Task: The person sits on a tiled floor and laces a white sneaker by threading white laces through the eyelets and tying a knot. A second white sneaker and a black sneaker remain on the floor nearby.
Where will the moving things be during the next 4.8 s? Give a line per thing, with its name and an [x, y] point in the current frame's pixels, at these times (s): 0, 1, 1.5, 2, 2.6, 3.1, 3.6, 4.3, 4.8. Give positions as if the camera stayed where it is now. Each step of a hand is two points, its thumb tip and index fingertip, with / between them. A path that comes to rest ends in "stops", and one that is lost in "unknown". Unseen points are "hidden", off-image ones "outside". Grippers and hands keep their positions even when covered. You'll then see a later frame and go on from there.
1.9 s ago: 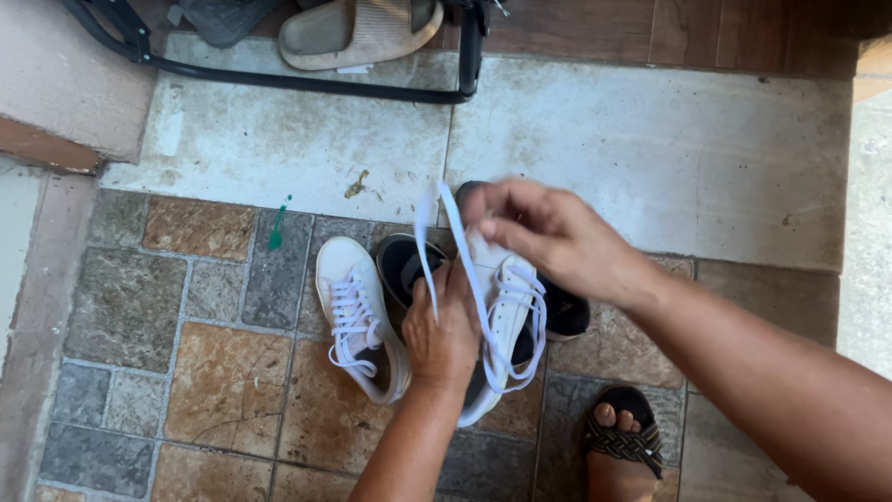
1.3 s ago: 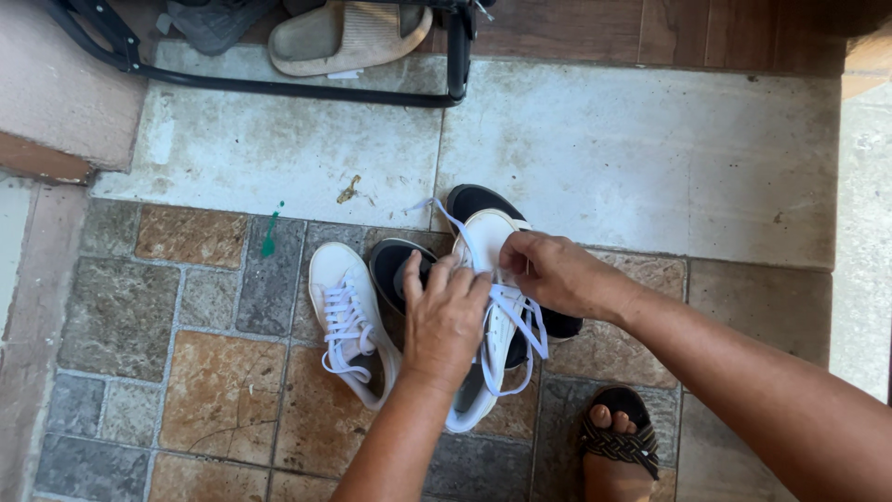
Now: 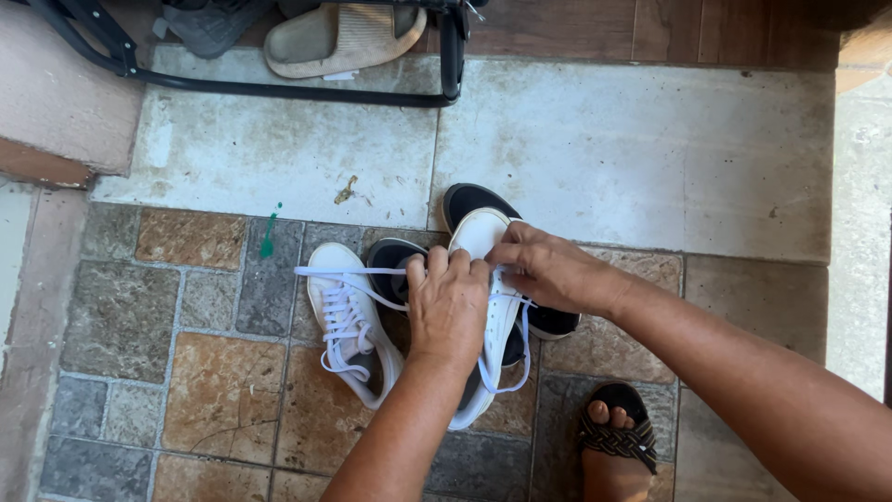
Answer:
white sneaker: [491, 315] [479, 314] [479, 314] [487, 320] [479, 320] [487, 319] [482, 320] [470, 319] [494, 319]
white shoelace: [397, 303] [389, 260] [445, 263] [382, 268] [387, 231] [404, 259] [401, 254] [382, 221] [516, 235]
left hand: [474, 282]/[477, 274] [251, 271]/[258, 265] [395, 276]/[404, 243] [485, 266]/[491, 258] [313, 218]/[314, 202] [478, 266]/[491, 242] [480, 260]/[486, 252] [371, 227]/[371, 217] [485, 262]/[484, 246]
right hand: [508, 284]/[490, 270] [498, 281]/[507, 259] [497, 276]/[501, 266] [494, 288]/[502, 258] [490, 289]/[502, 259] [492, 280]/[501, 249] [491, 277]/[503, 246] [476, 271]/[477, 253] [553, 176]/[520, 214]

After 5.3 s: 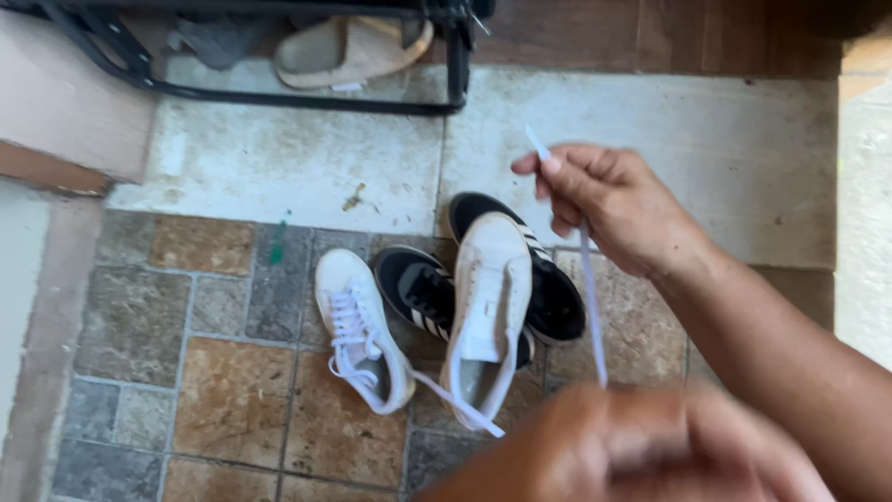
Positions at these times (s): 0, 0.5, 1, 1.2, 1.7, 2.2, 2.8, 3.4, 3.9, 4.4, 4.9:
white sneaker: [488, 318] [488, 318] [492, 302] [495, 303] [500, 306] [504, 308] [502, 310] [487, 316] stops
white shoelace: [592, 307] [581, 343] [575, 351] [572, 352] [571, 353] [572, 354] [572, 354] [565, 360] [563, 356] stops
right hand: [546, 162]/[515, 173] [540, 235]/[531, 240] [528, 267]/[530, 262] [524, 266]/[527, 260] [525, 263]/[523, 263] [516, 268]/[518, 268] [516, 269]/[515, 265] [497, 277]/[504, 254] [499, 278]/[502, 258] [495, 274]/[501, 273] [476, 236]/[470, 217]

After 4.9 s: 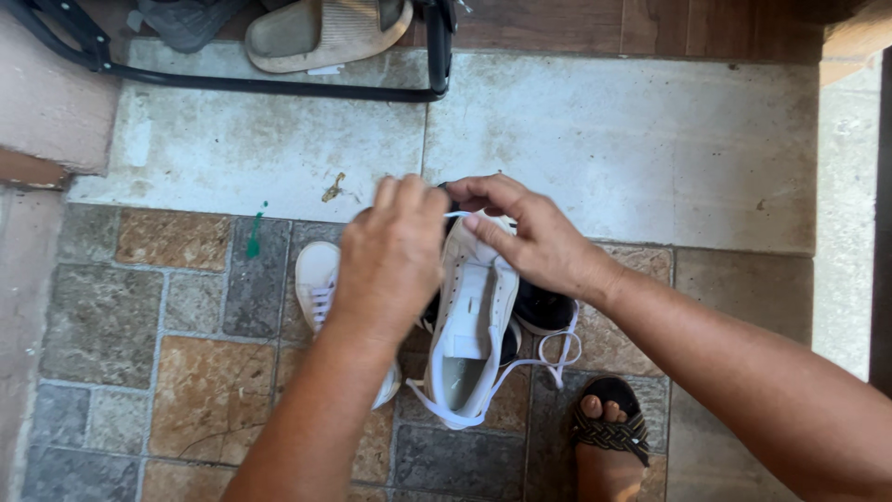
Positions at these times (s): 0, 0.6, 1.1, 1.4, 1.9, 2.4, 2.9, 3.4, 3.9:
left hand: [422, 236]/[430, 214] [470, 275]/[456, 265] [447, 263]/[445, 258] [445, 260]/[441, 254] [446, 261]/[442, 255] [445, 260]/[442, 255] [445, 261]/[442, 255] [454, 266]/[451, 265] [452, 252]/[452, 253]
right hand: [466, 228]/[459, 208] [487, 250]/[482, 247] [472, 262]/[470, 254] [470, 262]/[468, 257] [469, 261]/[471, 258] [472, 261]/[477, 261] [469, 261]/[474, 258] [469, 263]/[478, 261] [471, 262]/[474, 255]

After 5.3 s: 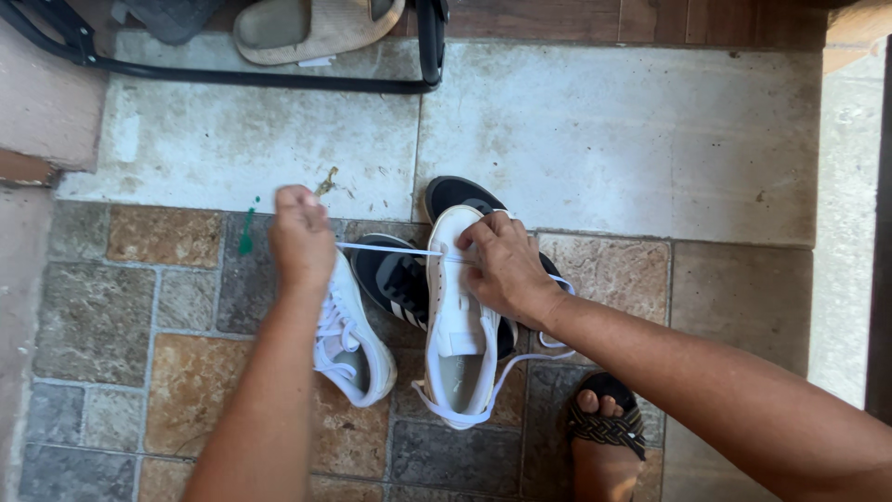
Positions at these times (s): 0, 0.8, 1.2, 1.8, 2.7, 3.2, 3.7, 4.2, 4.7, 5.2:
white sneaker: [463, 315] [464, 316] [459, 316] [462, 316] [461, 311] [460, 299] [460, 299] [460, 299] hidden [463, 336]
white shoelace: [432, 252] [389, 278] [456, 268] [455, 266] [447, 269] [487, 308] [536, 296] hidden hidden [461, 318]
left hand: [302, 195]/[304, 194] [113, 265]/[116, 257] [439, 257]/[426, 260] [427, 263]/[424, 267] [316, 282]/[322, 287] [306, 238]/[313, 241] [451, 247]/[438, 241] unknown
right hand: [475, 274]/[464, 244] [476, 281]/[470, 250] [474, 280]/[469, 248] [478, 278]/[470, 246] [486, 268]/[495, 256] [648, 206]/[625, 201] unknown

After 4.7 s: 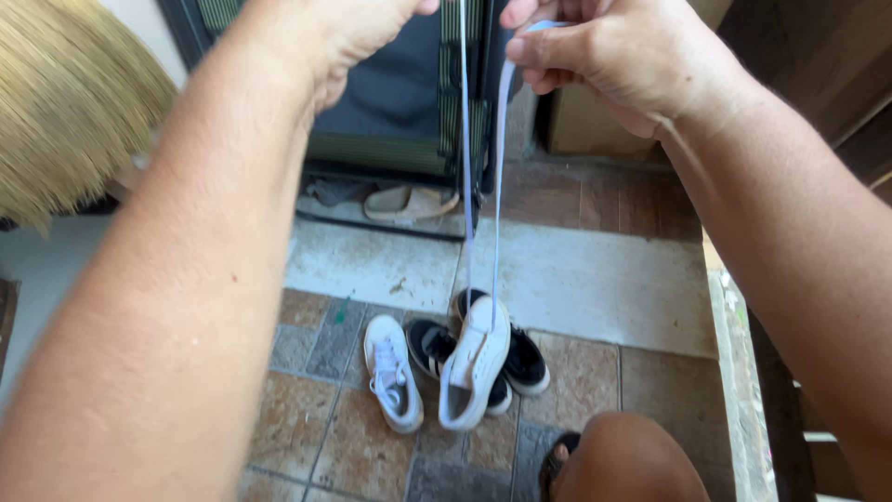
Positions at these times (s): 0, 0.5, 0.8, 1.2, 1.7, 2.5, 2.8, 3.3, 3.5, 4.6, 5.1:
white sneaker: [475, 363] [476, 341] [480, 333] [484, 332] [483, 332] [478, 340] [477, 379] [472, 429] [473, 426] [480, 334] [490, 324]
white shoelace: [498, 209] [477, 301] [482, 307] [486, 306] [487, 304] [532, 275] [558, 236] [523, 210] [525, 209] [469, 291] [490, 300]
left hand: outside/[456, 12] [438, 248]/[418, 244] [477, 315]/[459, 301] [479, 308]/[462, 303] [471, 309]/[457, 307] [407, 82]/[420, 88] [484, 2]/[493, 8] outside outside [373, 231]/[375, 227] [489, 292]/[467, 291]
right hand: [513, 59]/[511, 42] [558, 298]/[545, 296] [499, 306]/[508, 316] [497, 315]/[502, 322] [508, 310]/[510, 314] [632, 182]/[638, 185] [659, 59]/[663, 70] [552, 11]/[564, 3] outside [524, 307]/[515, 292] [508, 307]/[509, 300]

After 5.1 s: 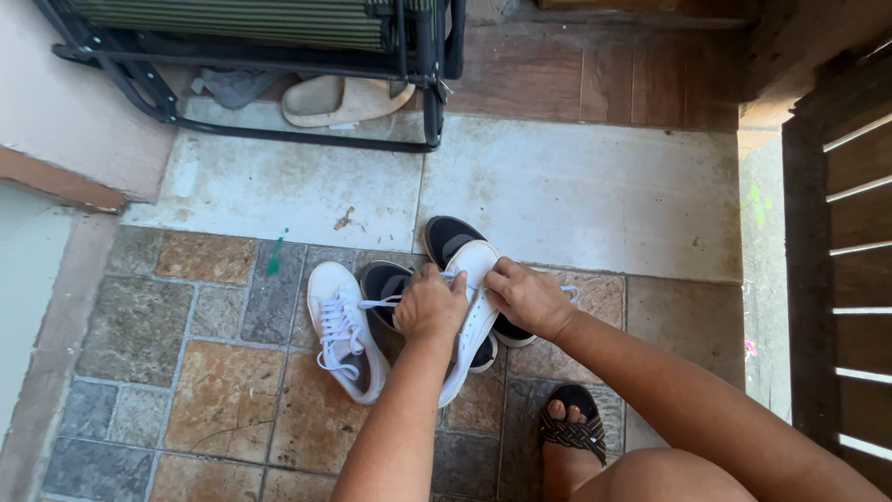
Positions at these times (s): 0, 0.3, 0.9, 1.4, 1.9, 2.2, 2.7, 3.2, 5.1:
white sneaker: [468, 318] [470, 317] [456, 323] [451, 351] [451, 351] [448, 381] [449, 378] [454, 370] [465, 301]
white shoelace: [467, 286] [469, 284] [441, 277] [562, 319] outside hidden outside outside [491, 186]
left hand: [465, 275]/[436, 273] [468, 278]/[439, 278] [449, 277]/[427, 271] [469, 220]/[474, 203] unknown
right hand: [490, 295]/[491, 285] [490, 300]/[491, 291] [504, 288]/[504, 279] [504, 219]/[505, 222] unknown

